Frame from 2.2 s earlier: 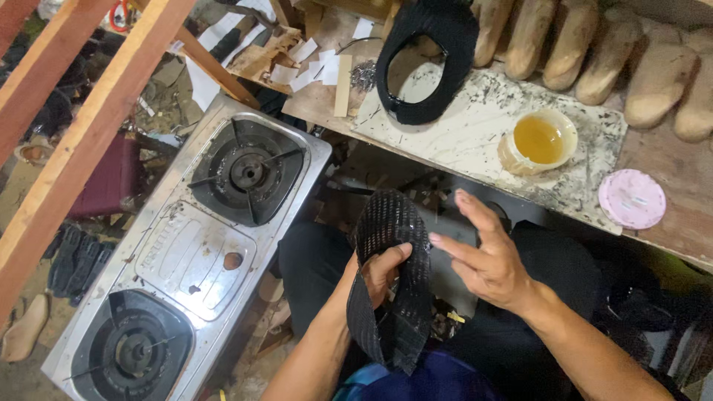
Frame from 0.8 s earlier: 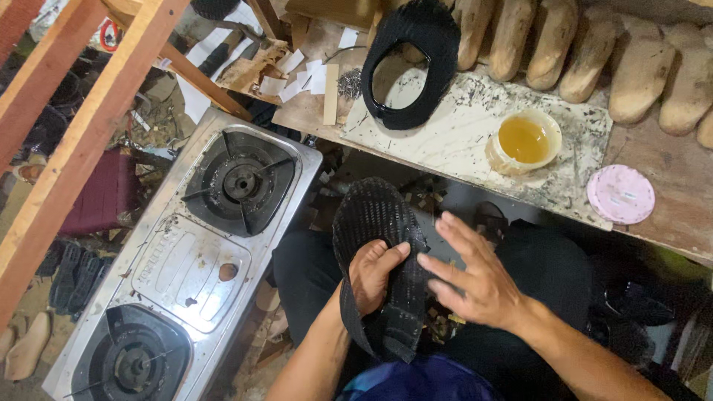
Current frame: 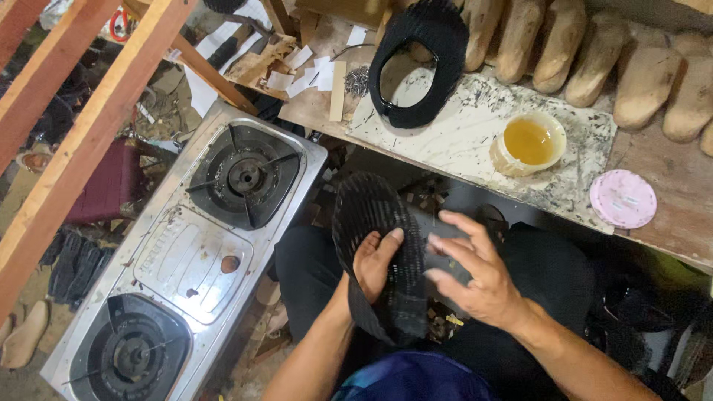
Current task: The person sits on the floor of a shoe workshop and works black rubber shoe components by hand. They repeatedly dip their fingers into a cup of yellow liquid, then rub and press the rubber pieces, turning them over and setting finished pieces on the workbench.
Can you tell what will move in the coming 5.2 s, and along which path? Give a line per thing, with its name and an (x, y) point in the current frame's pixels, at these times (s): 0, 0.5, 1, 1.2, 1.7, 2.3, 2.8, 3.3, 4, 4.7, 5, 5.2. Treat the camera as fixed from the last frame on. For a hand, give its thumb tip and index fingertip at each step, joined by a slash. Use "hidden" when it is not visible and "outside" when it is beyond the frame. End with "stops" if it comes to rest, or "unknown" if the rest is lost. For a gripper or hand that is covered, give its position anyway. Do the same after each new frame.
black mesh shoe upper: (390, 262) (390, 273) (388, 264) (392, 267) (391, 263) (362, 243) (391, 281) (390, 278) (383, 280) (387, 286) (377, 279) (343, 273)
left hand: (400, 233)/(409, 238) (391, 258)/(396, 263) (398, 246)/(409, 248) (408, 247)/(421, 248) (399, 242)/(408, 231) (401, 255)/(415, 257) (399, 254)/(407, 256) (394, 248)/(401, 247) (397, 244)/(407, 236) (408, 255)/(420, 236) (395, 247)/(402, 229) (384, 240)/(399, 237)
right hand: (434, 273)/(430, 241) (503, 173)/(522, 137) (477, 233)/(479, 210) (442, 279)/(420, 261) (448, 283)/(435, 261) (443, 277)/(420, 257) (449, 281)/(423, 269) (523, 178)/(536, 158) (434, 292)/(412, 267) (447, 270)/(425, 266) (449, 297)/(424, 296) (443, 304)/(440, 269)

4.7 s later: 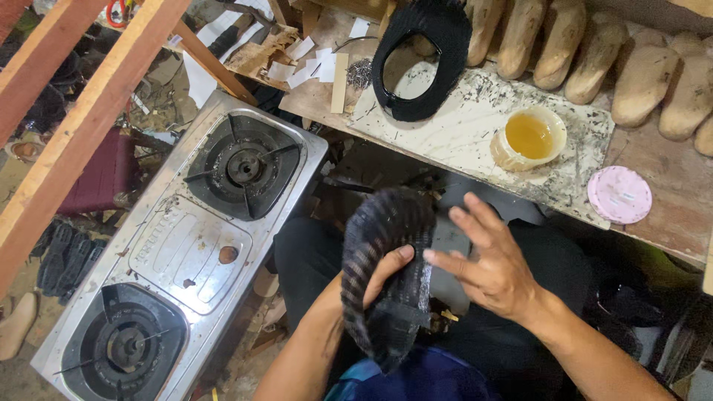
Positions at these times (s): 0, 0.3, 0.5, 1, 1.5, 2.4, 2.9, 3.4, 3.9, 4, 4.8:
black mesh shoe upper: (388, 278) (377, 272) (344, 264) (362, 262) (559, 350) outside (593, 386) hidden hidden hidden hidden
black mesh shoe upper: (429, 52) (429, 52) (429, 52) (429, 52) (429, 52) (429, 52) (429, 52) (429, 52) (429, 52) (423, 52) (298, 276)
left hand: (410, 248)/(422, 229) (397, 240)/(403, 222) (385, 233)/(400, 230) (408, 260)/(417, 254) (358, 282)/(363, 278) (368, 301)/(369, 296) (370, 301)/(372, 298) (386, 178)/(380, 151) (390, 134)/(389, 101) (392, 122)/(387, 105) (381, 252)/(384, 252)
right hand: (447, 263)/(427, 258) (449, 289)/(425, 288) (443, 296)/(441, 261) (455, 291)/(498, 232) outside outside (632, 399)/outside (611, 355)/(636, 352) (627, 310)/(653, 303) (627, 307)/(651, 299) (537, 188)/(554, 160)

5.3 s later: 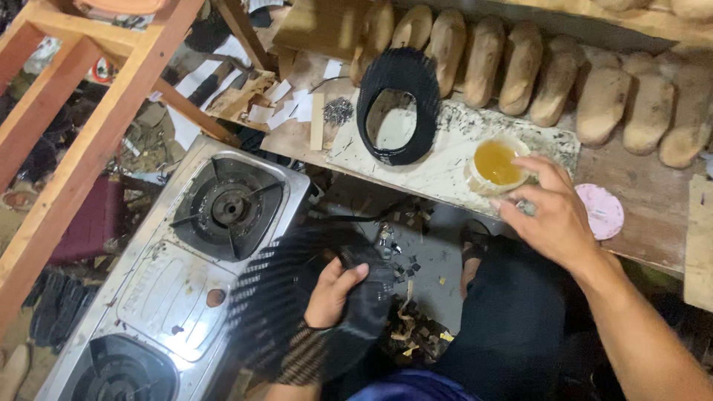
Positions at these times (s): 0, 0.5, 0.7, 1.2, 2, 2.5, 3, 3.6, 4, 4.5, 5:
black mesh shoe upper: (306, 303) (357, 341) (388, 327) (357, 322) (383, 308) (371, 300) (351, 308) (375, 317) (370, 318) (382, 313) (362, 320)
left hand: (364, 267)/(370, 261) (399, 265)/(407, 264) (397, 269)/(397, 262) (385, 253)/(391, 251) (384, 253)/(391, 251) (347, 247)/(351, 234) (338, 243)/(347, 239) (369, 260)/(381, 255) (370, 265)/(381, 261) (373, 258)/(384, 255) (371, 269)/(386, 284)
right hand: (494, 210)/(506, 197) (449, 287)/(422, 270) (449, 290)/(427, 283) (450, 282)/(429, 267) (434, 277)/(411, 270) (473, 220)/(465, 200) (483, 205)/(495, 197) (423, 284)/(397, 264) (426, 285)/(402, 272) (408, 295)/(403, 253) (470, 207)/(488, 175)

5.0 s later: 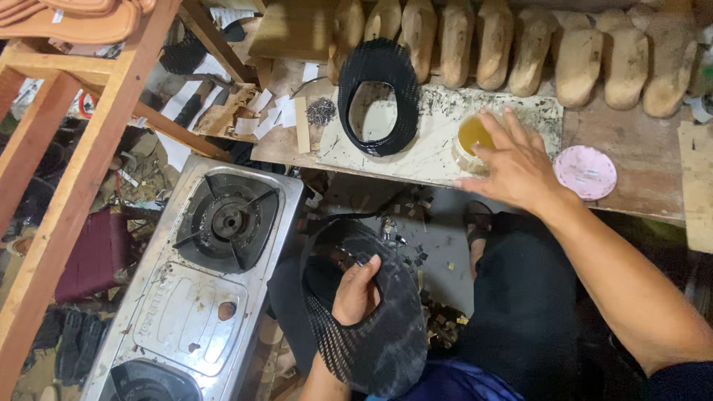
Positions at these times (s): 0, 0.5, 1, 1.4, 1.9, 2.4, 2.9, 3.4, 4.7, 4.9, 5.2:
black mesh shoe upper: (370, 310) (375, 305) (384, 303) (380, 302) (378, 297) (375, 301) (371, 299) (380, 301) (376, 319) (374, 319) (367, 315)
left hand: (372, 257)/(389, 270) (382, 253)/(397, 249) (386, 259)/(393, 264) (388, 247)/(395, 259) (371, 242)/(385, 270) (389, 262)/(376, 291) (382, 260)/(384, 283) (395, 266)/(403, 277) (400, 274)/(413, 275) (398, 276)/(411, 285) (389, 275)/(403, 279)
right hand: (462, 182)/(475, 147) (447, 245)/(440, 223) (442, 260)/(412, 249) (445, 267)/(417, 256) (433, 271)/(418, 250) (468, 171)/(477, 140) (470, 197)/(479, 194) (441, 277)/(417, 261) (456, 209)/(455, 182) (464, 175)/(476, 142) (474, 165)/(484, 143)

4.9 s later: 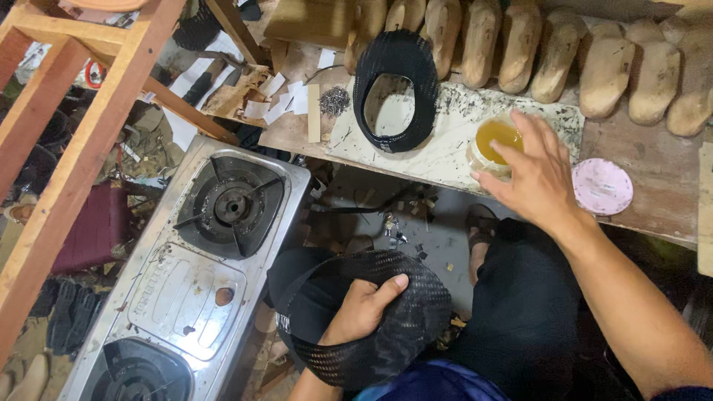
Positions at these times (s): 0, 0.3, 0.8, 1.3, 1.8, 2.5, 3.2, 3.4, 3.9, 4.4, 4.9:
left hand: (402, 279)/(414, 289) (392, 277)/(406, 281) (407, 283)/(420, 274) (415, 299)/(429, 279) (412, 301)/(423, 276) (401, 291)/(419, 280) (389, 279)/(406, 282) (381, 274)/(396, 287) (373, 270)/(386, 284) (383, 270)/(402, 261) (386, 286)/(401, 278)
right hand: (476, 180)/(492, 147) (487, 171)/(500, 149) (468, 270)/(450, 247) (451, 292)/(422, 281) (458, 295)/(433, 289) (458, 287)/(434, 277) (460, 284)/(441, 276) (483, 247)/(467, 230) (479, 168)/(494, 141) (448, 272)/(439, 244) (452, 265)/(427, 256)

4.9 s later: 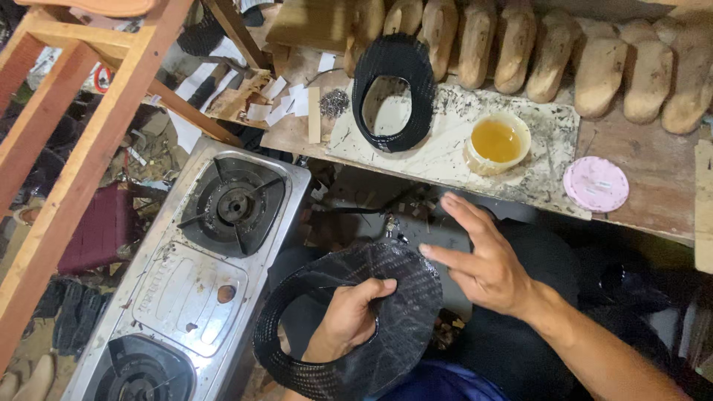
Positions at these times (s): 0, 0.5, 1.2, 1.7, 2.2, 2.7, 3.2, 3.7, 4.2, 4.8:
black mesh shoe upper: (362, 321) (368, 332) (371, 321) (365, 320) (358, 306) (364, 296) (385, 303) (382, 306) (378, 302) (372, 291)
left hand: (385, 284)/(399, 276) (400, 296)/(416, 282) (382, 274)/(395, 286) (373, 270)/(394, 278) (362, 265)/(385, 280) (360, 260)/(364, 247) (388, 272)/(396, 266) (392, 274)/(399, 252) (383, 267)/(388, 243) (377, 257)/(377, 234)
right hand: (449, 262)/(424, 253) (443, 258)/(416, 254) (442, 252)/(413, 239) (447, 261)/(426, 249) (478, 187)/(480, 162) (476, 182)/(489, 175) (438, 253)/(413, 235) (442, 253)/(417, 239) (455, 229)/(434, 214) (480, 170)/(493, 166)

